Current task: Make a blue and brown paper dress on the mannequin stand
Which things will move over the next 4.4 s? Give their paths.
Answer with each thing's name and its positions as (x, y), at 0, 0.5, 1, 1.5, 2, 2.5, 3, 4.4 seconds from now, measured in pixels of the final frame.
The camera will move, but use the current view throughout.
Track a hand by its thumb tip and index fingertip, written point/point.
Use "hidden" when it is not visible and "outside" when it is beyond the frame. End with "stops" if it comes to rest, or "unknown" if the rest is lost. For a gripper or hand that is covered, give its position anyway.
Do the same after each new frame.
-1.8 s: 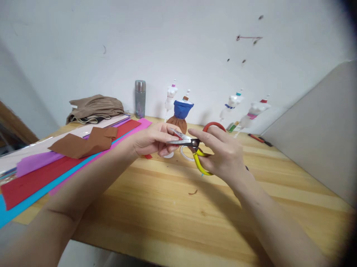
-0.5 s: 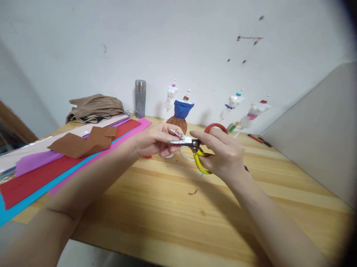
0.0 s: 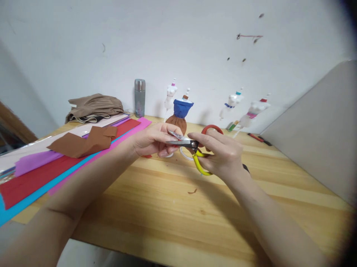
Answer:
scissors with red and yellow handles: (196, 147) (195, 147) (200, 140) (174, 176) stops
small folded red paper piece: hidden hidden (174, 136) (168, 125) (177, 138) (186, 141) (185, 139) (189, 138)
left hand: (184, 139)/(179, 143) (181, 141)/(177, 142) (180, 138)/(175, 141) (173, 125)/(169, 127) (185, 140)/(180, 142) (189, 143)/(185, 144) (185, 127)/(182, 143) (188, 143)/(186, 146)
right hand: (195, 144)/(186, 138) (195, 143)/(186, 139) (194, 138)/(189, 133) (175, 179)/(170, 175) (179, 155)/(179, 159) (183, 146)/(179, 138) (186, 140)/(184, 139) (188, 135)/(187, 136)

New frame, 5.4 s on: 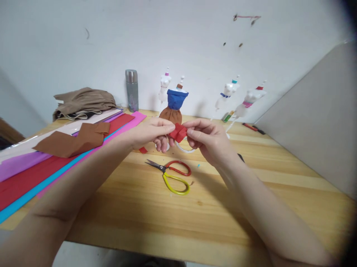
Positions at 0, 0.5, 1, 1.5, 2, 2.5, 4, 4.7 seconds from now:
small folded red paper piece: (178, 133) (178, 133) (179, 136) (181, 136) (185, 130) (187, 135) (182, 129) (182, 130)
left hand: (182, 130)/(174, 141) (175, 131)/(176, 139) (175, 133)/(176, 143) (189, 135)/(179, 139) (187, 137)/(182, 132) (178, 129)/(182, 134) (184, 128)/(177, 132) (183, 129)/(179, 130)
right hand: (185, 132)/(184, 127) (185, 129)/(183, 130) (179, 139)/(180, 131) (181, 137)/(182, 127) (187, 129)/(189, 124) (188, 134)/(190, 129) stops

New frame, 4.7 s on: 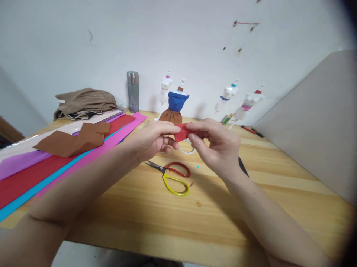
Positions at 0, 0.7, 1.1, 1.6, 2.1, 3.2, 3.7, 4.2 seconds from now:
left hand: (184, 130)/(180, 132) (189, 134)/(192, 125) (186, 133)/(188, 131) (188, 134)/(184, 131) (189, 134)/(190, 132) (188, 141)/(190, 124) (187, 140)/(190, 132) (190, 136)/(186, 133)
right hand: (189, 134)/(183, 129) (193, 128)/(194, 127) (190, 129)/(190, 127) (189, 130)/(191, 125) (187, 131)/(188, 129) (188, 129)/(192, 134) (185, 132)/(189, 137) (185, 131)/(189, 135)

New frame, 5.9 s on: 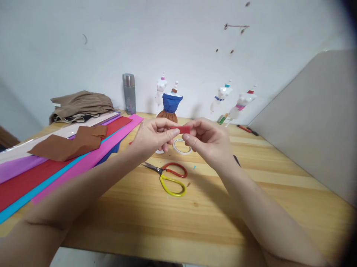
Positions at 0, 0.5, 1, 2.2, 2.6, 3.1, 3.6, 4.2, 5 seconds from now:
scissors with red and yellow handles: (164, 174) (164, 174) (164, 174) (164, 174) (164, 174) (164, 174) (164, 174) (160, 174) (193, 119)
small folded red paper piece: (181, 130) (181, 135) (182, 130) (175, 128) (172, 124) (172, 127) (164, 122) (153, 112) (168, 126)
left hand: (183, 132)/(181, 131) (182, 122)/(182, 136) (183, 133)/(176, 132) (175, 132)/(169, 130) (175, 125)/(167, 127) (175, 132)/(169, 131) (169, 124)/(164, 126) (156, 114)/(155, 116) (174, 130)/(167, 130)
right hand: (179, 135)/(182, 132) (185, 134)/(181, 139) (182, 139)/(181, 130) (170, 138)/(176, 136) (169, 127)/(175, 129) (172, 128)/(175, 129) (169, 154)/(172, 154) (171, 177)/(162, 172) (177, 129)/(189, 121)

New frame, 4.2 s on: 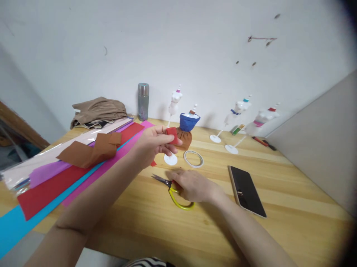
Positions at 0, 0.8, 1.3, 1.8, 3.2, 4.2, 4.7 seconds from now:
scissors with red and yellow handles: (172, 187) (213, 147) (203, 153) (204, 153) (214, 149) (208, 147) (205, 149)
small folded red paper piece: (172, 136) (187, 152) (190, 158) (191, 158) (190, 152) stops
left hand: (176, 138)/(175, 139) (195, 157)/(187, 155) (189, 164)/(185, 164) (192, 165)/(187, 169) (196, 154)/(190, 157) (198, 159)/(196, 156) (197, 157)/(188, 151)
right hand: (183, 191)/(174, 185) (197, 157)/(208, 146) (188, 158)/(200, 144) (189, 158)/(202, 144) (195, 156)/(208, 141) (193, 155)/(203, 141) (190, 159)/(203, 143)

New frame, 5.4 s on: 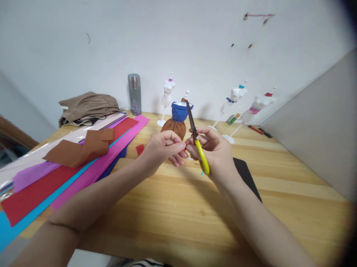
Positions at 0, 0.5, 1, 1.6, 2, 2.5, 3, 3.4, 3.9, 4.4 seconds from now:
scissors with red and yellow handles: (196, 139) (196, 140) (196, 139) (199, 139) (203, 147) (196, 152) (196, 152) (196, 152) (195, 152) (209, 141)
small folded red paper piece: (184, 145) (183, 144) (182, 144) (178, 141) (177, 142) (174, 139) (174, 139) (174, 142) (173, 144) (179, 137)
left hand: (193, 144)/(180, 146) (194, 148)/(180, 145) (192, 150)/(180, 146) (189, 144)/(179, 146) (183, 141)/(175, 142) (184, 140)/(178, 145) (184, 141)/(178, 146) (184, 141)/(178, 148) (183, 143)/(180, 150) (187, 139)/(179, 139)
right hand: (181, 151)/(191, 132) (183, 151)/(193, 133) (181, 148)/(193, 133) (184, 149)/(194, 132) (191, 159)/(191, 132) (189, 158)/(184, 137) (190, 158)/(183, 137) (191, 158)/(183, 138) (191, 158)/(183, 140) (193, 150)/(195, 138)

